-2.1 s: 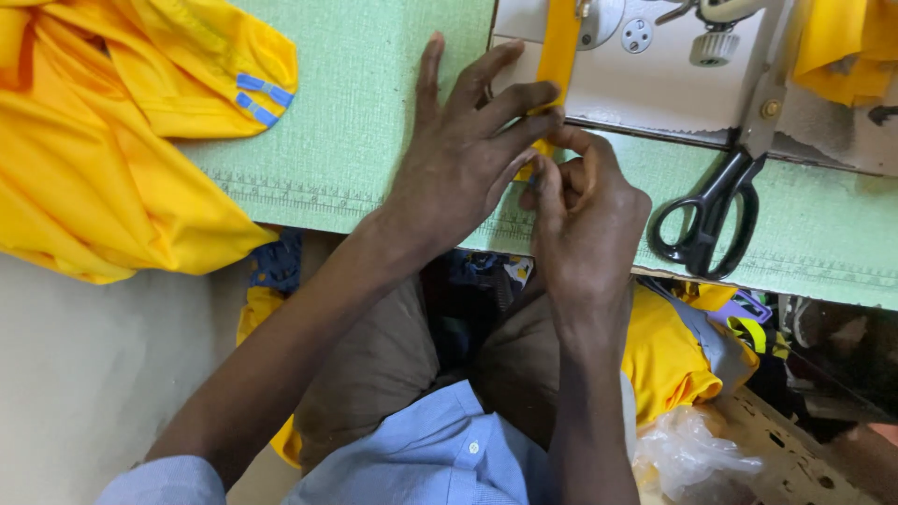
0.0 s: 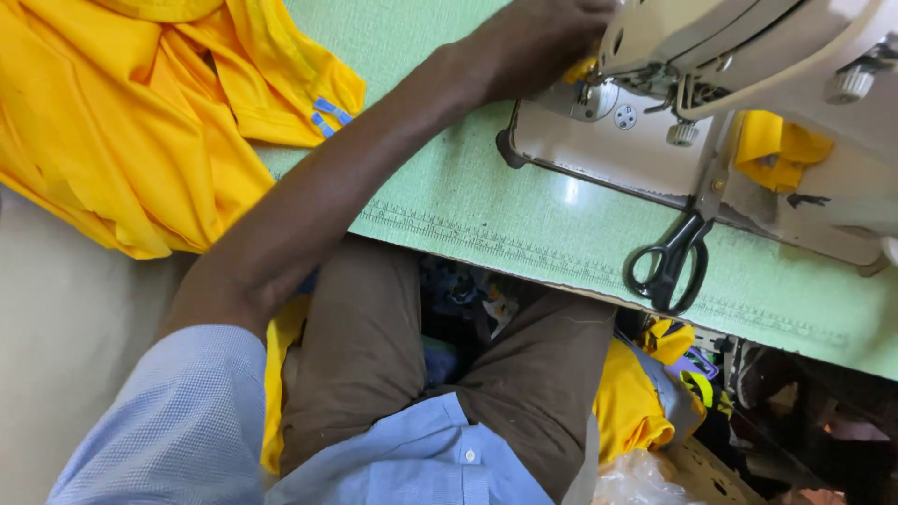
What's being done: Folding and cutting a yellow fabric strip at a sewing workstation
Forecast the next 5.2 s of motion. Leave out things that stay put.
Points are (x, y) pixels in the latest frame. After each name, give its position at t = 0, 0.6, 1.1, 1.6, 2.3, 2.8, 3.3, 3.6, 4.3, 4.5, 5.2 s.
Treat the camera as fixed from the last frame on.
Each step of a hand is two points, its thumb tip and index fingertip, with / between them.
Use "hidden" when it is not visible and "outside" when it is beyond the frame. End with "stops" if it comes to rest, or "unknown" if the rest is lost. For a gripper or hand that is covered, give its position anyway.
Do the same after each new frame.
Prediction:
long yellow fabric strip: (579, 69) outside (414, 107) (410, 123) (413, 191) (445, 145) (582, 390) (408, 265) (426, 189) (542, 271) (477, 273)
black-handled scissors: (699, 217) (699, 217) (659, 246) (481, 304) (568, 337) (711, 227) (716, 246) stops
left hand: (579, 48)/(616, 32) outside (449, 180)/(451, 170) (444, 189)/(452, 175) (377, 285)/(391, 290) (367, 268)/(346, 241) outside (384, 236)/(452, 227) (417, 275)/(436, 270) (471, 426)/(488, 424) (414, 330)/(441, 307)

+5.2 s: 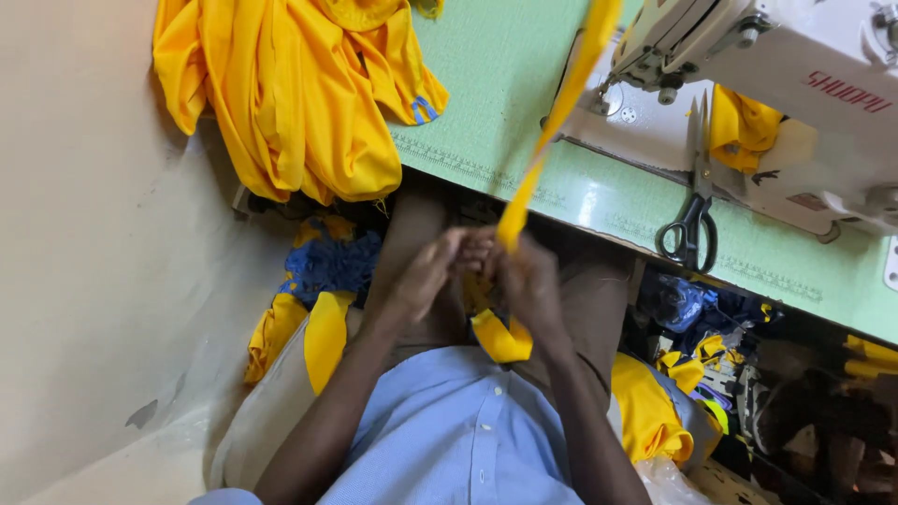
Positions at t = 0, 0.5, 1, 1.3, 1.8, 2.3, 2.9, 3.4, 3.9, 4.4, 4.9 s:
long yellow fabric strip: (516, 213) (564, 192) (513, 209) (477, 228) (544, 236) (567, 198) (511, 196) (499, 190) (454, 211) (574, 254) (541, 230)
black-handled scissors: (699, 196) (699, 196) (699, 196) (699, 196) (699, 196) (699, 196) (699, 196) (699, 196) (699, 196) (695, 215) (653, 249)
heap of yellow garments with blue trim: (297, 84) (297, 84) (297, 84) (297, 84) (297, 84) (293, 145) (213, 136) (262, 177) stops
left hand: (469, 248)/(485, 247) (498, 323)/(512, 331) (494, 283)/(505, 281) (460, 213)/(498, 220) (495, 374)/(506, 379) (430, 104)/(417, 67) (319, 161)/(288, 120) (508, 190)/(525, 200) (489, 58)/(507, 66) (575, 262)/(572, 266) (549, 234)/(539, 237)
right hand: (496, 259)/(487, 245) (568, 211)/(549, 205) (541, 236)/(507, 233) (478, 298)/(473, 301) (560, 206)/(534, 202) (554, 221)/(547, 225) (495, 263)/(486, 258) (453, 313)/(444, 315) (465, 383)/(458, 367) (681, 261)/(701, 255) (644, 298)/(651, 287)

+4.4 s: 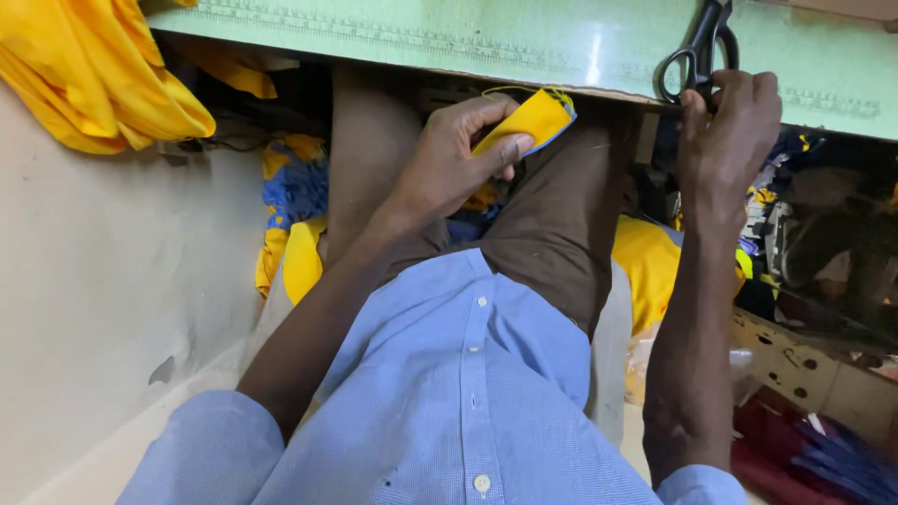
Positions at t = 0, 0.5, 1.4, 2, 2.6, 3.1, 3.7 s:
long yellow fabric strip: (530, 123) (480, 99) (477, 146) (474, 119) (542, 144) (607, 100) (523, 135)
black-handled scissors: (710, 28) (651, 91) (533, 248) (696, 73) (659, 55) (788, 45) (695, 35)
left hand: (531, 135)/(533, 140) (489, 104)/(482, 110) (486, 154)/(479, 159) (488, 75)/(550, 80) (539, 113)/(580, 87) (538, 140)/(545, 145) (500, 127)/(512, 129)
right hand: (691, 99)/(717, 85) (640, 158)/(650, 142) (522, 306)/(556, 313) (572, 137)/(605, 130) (567, 109)/(609, 98) (699, 31)/(746, 35) (681, 94)/(705, 88)

